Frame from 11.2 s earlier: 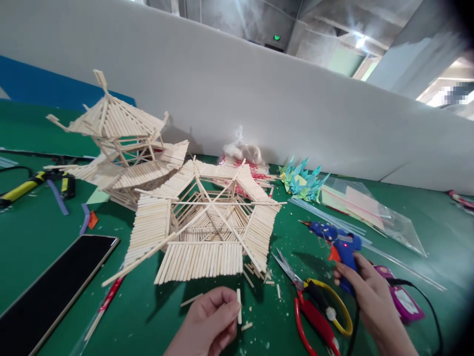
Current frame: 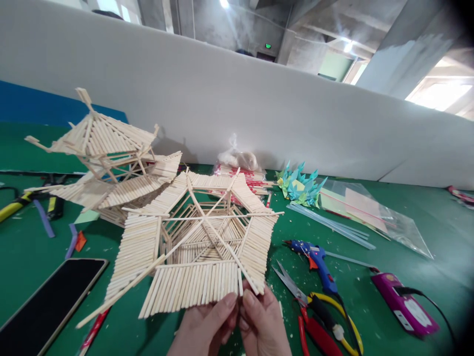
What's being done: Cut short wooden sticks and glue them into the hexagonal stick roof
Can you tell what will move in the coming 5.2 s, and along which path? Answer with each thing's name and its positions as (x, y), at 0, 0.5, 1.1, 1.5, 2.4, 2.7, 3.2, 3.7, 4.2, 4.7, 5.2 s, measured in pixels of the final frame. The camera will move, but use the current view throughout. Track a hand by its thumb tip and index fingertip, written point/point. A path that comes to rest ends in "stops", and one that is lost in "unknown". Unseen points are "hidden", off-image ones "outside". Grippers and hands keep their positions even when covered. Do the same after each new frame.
left hand: (236, 294)/(233, 306) (236, 289)/(234, 327) (238, 292)/(235, 313) (242, 291)/(236, 320) (242, 296)/(242, 305) (241, 296)/(246, 304) (239, 295)/(241, 302) (239, 295)/(241, 302) (239, 293)/(242, 299) (235, 288)/(237, 305) (233, 285)/(232, 304)
right hand: (247, 294)/(245, 286) (241, 294)/(241, 289) (241, 293)/(241, 290) (239, 293)/(239, 289) (260, 286)/(252, 299) (255, 282)/(250, 295) (256, 278)/(253, 292) (256, 282)/(251, 293) (256, 282)/(251, 293) (263, 305)/(261, 303) (250, 308)/(249, 290)

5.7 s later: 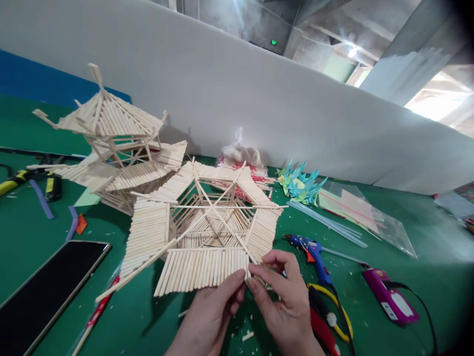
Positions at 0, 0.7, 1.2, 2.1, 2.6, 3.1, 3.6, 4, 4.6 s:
left hand: (246, 271)/(244, 284) (247, 271)/(246, 287) (249, 271)/(248, 284) (247, 272)/(247, 286) (241, 268)/(249, 283) (223, 298)/(238, 304) (220, 311)/(233, 315) (248, 287)/(255, 297) (246, 271)/(247, 292)
right hand: (254, 280)/(248, 266) (254, 282)/(248, 266) (255, 281)/(250, 265) (257, 279)/(250, 267) (267, 284)/(260, 269) (276, 295)/(271, 290) (262, 296)/(255, 293) (272, 303)/(268, 291) (259, 278)/(248, 265)

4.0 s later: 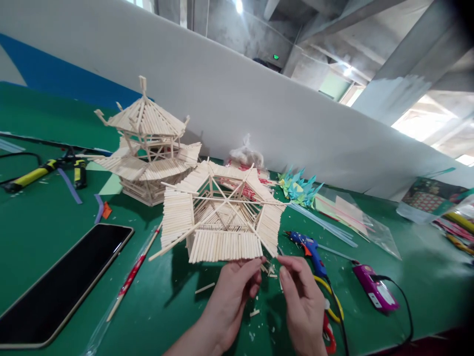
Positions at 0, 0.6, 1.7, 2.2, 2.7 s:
left hand: (263, 257)/(268, 265) (259, 248)/(260, 264) (256, 253)/(256, 271) stops
right hand: (281, 271)/(277, 262) (269, 255)/(260, 245) (267, 252)/(259, 243) stops

